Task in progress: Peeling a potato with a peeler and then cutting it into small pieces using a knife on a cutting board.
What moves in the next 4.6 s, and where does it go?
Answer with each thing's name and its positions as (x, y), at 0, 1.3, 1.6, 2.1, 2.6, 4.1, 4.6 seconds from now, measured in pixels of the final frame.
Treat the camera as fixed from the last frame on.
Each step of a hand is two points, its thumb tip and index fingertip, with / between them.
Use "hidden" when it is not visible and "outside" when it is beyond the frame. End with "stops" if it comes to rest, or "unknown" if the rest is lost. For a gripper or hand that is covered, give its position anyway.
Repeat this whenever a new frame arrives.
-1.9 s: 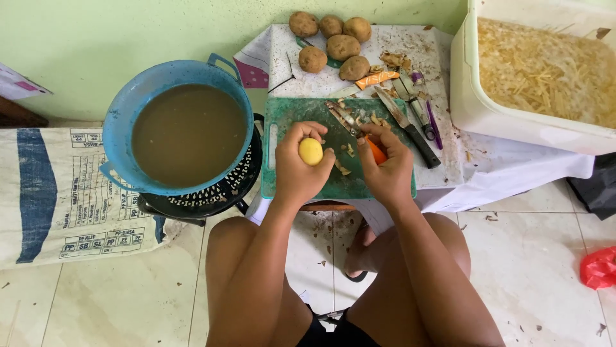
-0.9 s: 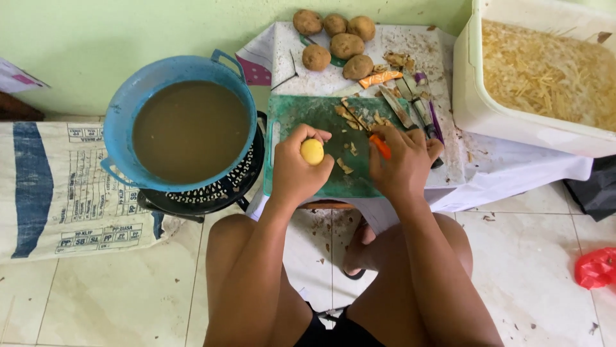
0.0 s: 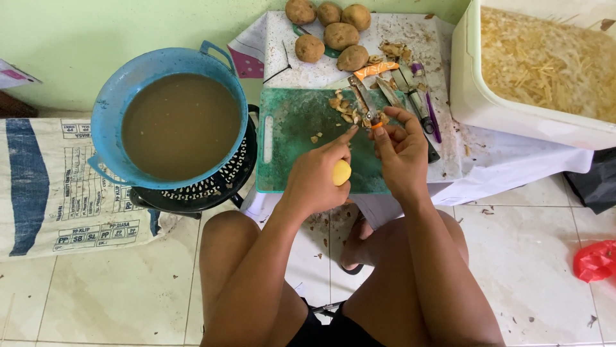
peeled yellow potato: (340, 173) (283, 142) (282, 138) (275, 142) (299, 155) (262, 137) (265, 135)
orange-handled peeler: (372, 116) (371, 129) (382, 123) (383, 122) (366, 146) (379, 135) (381, 129)
left hand: (341, 181)/(344, 172) (296, 148)/(288, 132) (272, 126)/(284, 122) (277, 139)/(277, 127) (308, 167)/(309, 151) (268, 139)/(264, 126) (268, 137)/(265, 122)
right hand: (381, 131)/(386, 110) (381, 137)/(374, 122) (389, 134)/(385, 119) (392, 132)/(386, 118) (374, 151)/(366, 141) (382, 144)/(381, 130) (389, 135)/(383, 127)

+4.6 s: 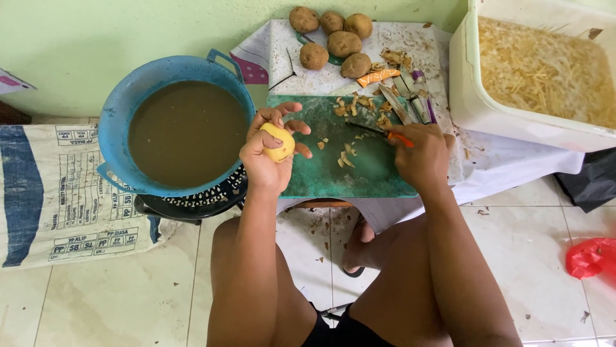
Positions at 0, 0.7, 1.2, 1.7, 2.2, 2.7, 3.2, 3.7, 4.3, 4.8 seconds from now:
orange-handled peeler: (386, 134) (373, 172) (371, 177) (380, 144) (371, 141) (369, 118) (349, 153) (386, 96) (401, 117) (375, 116)
pile of potato peels: (363, 110) (367, 110) (367, 110) (367, 108) (368, 103) (367, 98) (375, 99) (363, 88) (374, 92) (377, 94)
right hand: (394, 140)/(388, 132) (381, 174)/(374, 169) (376, 183)/(371, 172) (384, 151)/(380, 141) (376, 148)/(372, 140) (374, 124)/(370, 114) (352, 157)/(348, 150) (387, 105)/(388, 94) (403, 124)/(401, 113) (375, 124)/(377, 113)

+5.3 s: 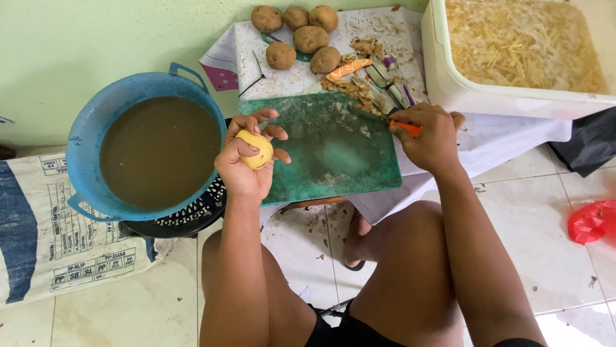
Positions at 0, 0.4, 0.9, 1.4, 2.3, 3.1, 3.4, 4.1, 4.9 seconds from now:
peeled yellow potato: (254, 149) (256, 148) (262, 150) (266, 150) (273, 152) (274, 154) (268, 151) (251, 147) (254, 148)
orange-handled peeler: (389, 122) (400, 90) (384, 90) (355, 123) stops
black-handled knife: (394, 98) (394, 98) (394, 98) (394, 98) (399, 106) (408, 85) (347, 137) (302, 190) (305, 190)
pile of potato peels: (356, 92) (353, 83) (344, 78) (353, 79) stops
left hand: (256, 151)/(253, 136) (258, 150)/(255, 136) (261, 149)/(262, 136) (264, 146)/(267, 131) (270, 142)/(274, 133) (266, 132)/(280, 133) (264, 138)/(270, 131) (247, 137)/(249, 130) (248, 137)/(250, 132)
right hand: (394, 129)/(393, 119) (402, 99)/(404, 89) (387, 96)/(388, 88) (355, 122)/(358, 121) (403, 130)/(412, 113) (420, 100)/(407, 101) (377, 154)/(359, 144) (327, 198)/(315, 191) (330, 198)/(315, 190)

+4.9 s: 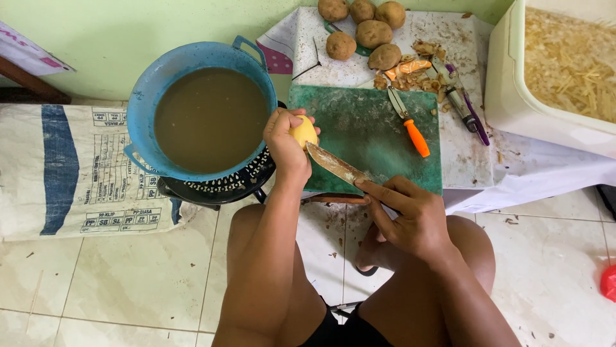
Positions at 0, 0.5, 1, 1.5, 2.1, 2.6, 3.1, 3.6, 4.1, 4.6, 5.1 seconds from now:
black-handled knife: (357, 179) (354, 177) (354, 177) (356, 176) (401, 145) (355, 181) (375, 166) (363, 173) (356, 177) (360, 176) (384, 152)
left hand: (299, 120)/(301, 115) (298, 120)/(301, 115) (298, 120)/(302, 115) (299, 119)/(303, 115) (305, 120)/(311, 117) (295, 114)/(308, 114) (293, 115)/(307, 114) (294, 115)/(304, 114) (292, 116)/(298, 113) (293, 115)/(299, 114) (302, 107)/(316, 113)
right hand: (372, 194)/(359, 183) (367, 194)/(358, 184) (365, 191)/(356, 180) (369, 190)/(359, 179) (417, 165)/(407, 148) (368, 194)/(355, 181) (391, 177)/(378, 164) (375, 185)/(368, 175) (369, 190)/(359, 181) (370, 189)/(361, 179) (402, 170)/(388, 154)

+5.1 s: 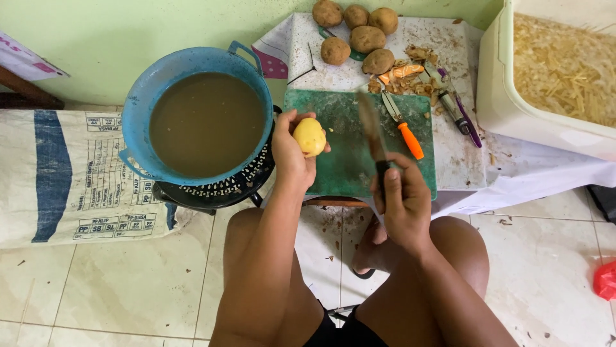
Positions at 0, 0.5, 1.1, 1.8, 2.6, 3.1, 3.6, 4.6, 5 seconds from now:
peeled yellow potato: (309, 137) (357, 170) (340, 164) (313, 144) (294, 138) (294, 139) (297, 140) (288, 136) (288, 136)
black-handled knife: (378, 154) (409, 116) (405, 118) (369, 161) (353, 174) (353, 176) (352, 175) (348, 174) (347, 175)
left hand: (297, 111)/(311, 116) (355, 147)/(361, 154) (336, 137)/(347, 145) (320, 118)/(319, 123) (300, 116)/(297, 121) (301, 117)/(294, 125) (304, 118)/(299, 125) (286, 112)/(285, 126) (289, 114)/(287, 124)
right hand: (396, 172)/(382, 157) (370, 146)/(412, 118) (363, 162)/(410, 122) (373, 169)/(368, 156) (365, 185)/(355, 177) (367, 186)/(354, 177) (364, 186)/(353, 177) (357, 189)/(349, 176) (358, 188)/(349, 175)

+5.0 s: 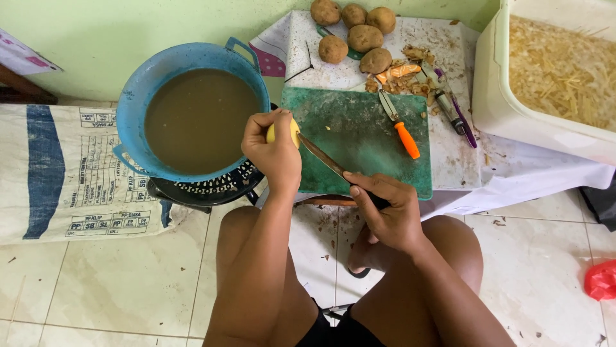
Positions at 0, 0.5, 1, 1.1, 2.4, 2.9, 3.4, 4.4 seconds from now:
peeled yellow potato: (285, 133) (294, 133) (295, 137) (296, 137) (301, 137) (309, 142) (311, 143) (328, 150)
black-handled knife: (344, 173) (354, 169) (349, 176) (347, 176) (353, 172) (349, 172) (347, 171) (397, 150)
left hand: (286, 111)/(284, 121) (289, 108)/(289, 127) (284, 107)/(303, 118) (283, 107)/(303, 119) (302, 114)/(308, 119) (307, 117)/(318, 124) (311, 119)/(324, 126) (328, 128)/(340, 135)
right hand: (354, 186)/(345, 173) (369, 181)/(358, 170) (361, 191)/(350, 178) (360, 191)/(349, 178) (359, 179)/(354, 169) (355, 184)/(351, 171) (354, 184)/(350, 170) (405, 155)/(400, 141)

